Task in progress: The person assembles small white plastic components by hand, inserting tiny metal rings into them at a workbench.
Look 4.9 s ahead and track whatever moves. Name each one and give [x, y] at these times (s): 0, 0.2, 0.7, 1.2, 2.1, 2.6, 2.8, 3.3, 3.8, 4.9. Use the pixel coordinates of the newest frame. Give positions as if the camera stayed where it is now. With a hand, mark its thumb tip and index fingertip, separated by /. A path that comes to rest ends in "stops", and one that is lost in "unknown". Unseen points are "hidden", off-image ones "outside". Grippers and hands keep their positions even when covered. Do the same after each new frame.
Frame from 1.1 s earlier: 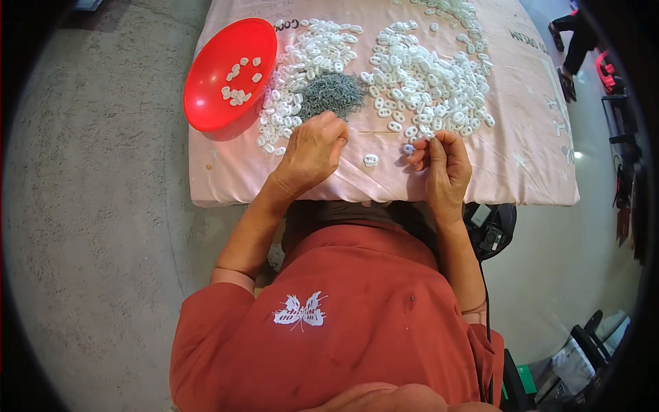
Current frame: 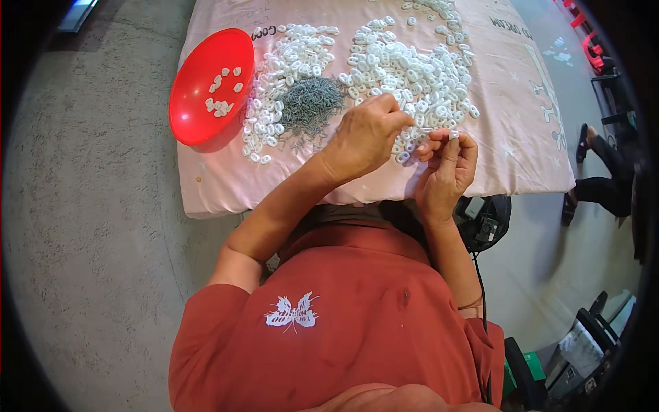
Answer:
small white plastic piece with holes: [454, 134] [454, 135] [453, 134] [450, 133] [434, 127] [443, 130] [439, 130] [410, 130] [398, 131] [404, 132]
thin wooden toothpick: [420, 128] [412, 126] hidden hidden hidden [402, 123] [417, 132] hidden hidden hidden
left hand: [397, 127]/[401, 125] [396, 127]/[399, 123] [415, 109]/[418, 100] [419, 103]/[414, 100] [414, 99]/[412, 96] [386, 116]/[386, 115] [401, 124]/[400, 119] [382, 129]/[384, 126] [373, 131]/[384, 123] [381, 129]/[382, 112]
right hand: [455, 139]/[452, 136] [455, 140]/[452, 136] [454, 138]/[454, 131] [451, 136]/[449, 130] [435, 133]/[431, 130] [445, 135]/[441, 132] [441, 134]/[437, 132] [413, 135]/[409, 134] [401, 139]/[398, 139] [407, 136]/[404, 136]

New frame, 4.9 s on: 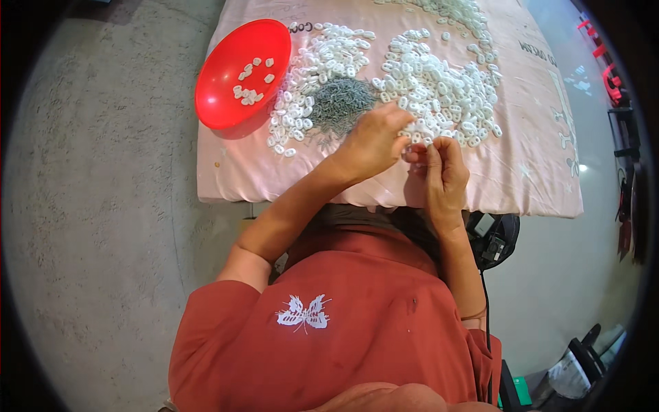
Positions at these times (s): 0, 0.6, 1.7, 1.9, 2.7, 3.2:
small white plastic piece with holes: [428, 142] [429, 142] [404, 148] stops
small white plastic cap: hidden [308, 102] [347, 123] [370, 132] [384, 138] [401, 147]
left hand: [406, 138]/[408, 121] [306, 109]/[308, 105] [340, 128]/[339, 123] [367, 135]/[368, 129] [379, 143]/[378, 136] [397, 150]/[402, 143]
right hand: [431, 147]/[428, 146] [432, 147]/[427, 144] [409, 151]/[407, 155] [410, 150]/[407, 154] [405, 154]/[406, 157] [410, 150]/[407, 155]

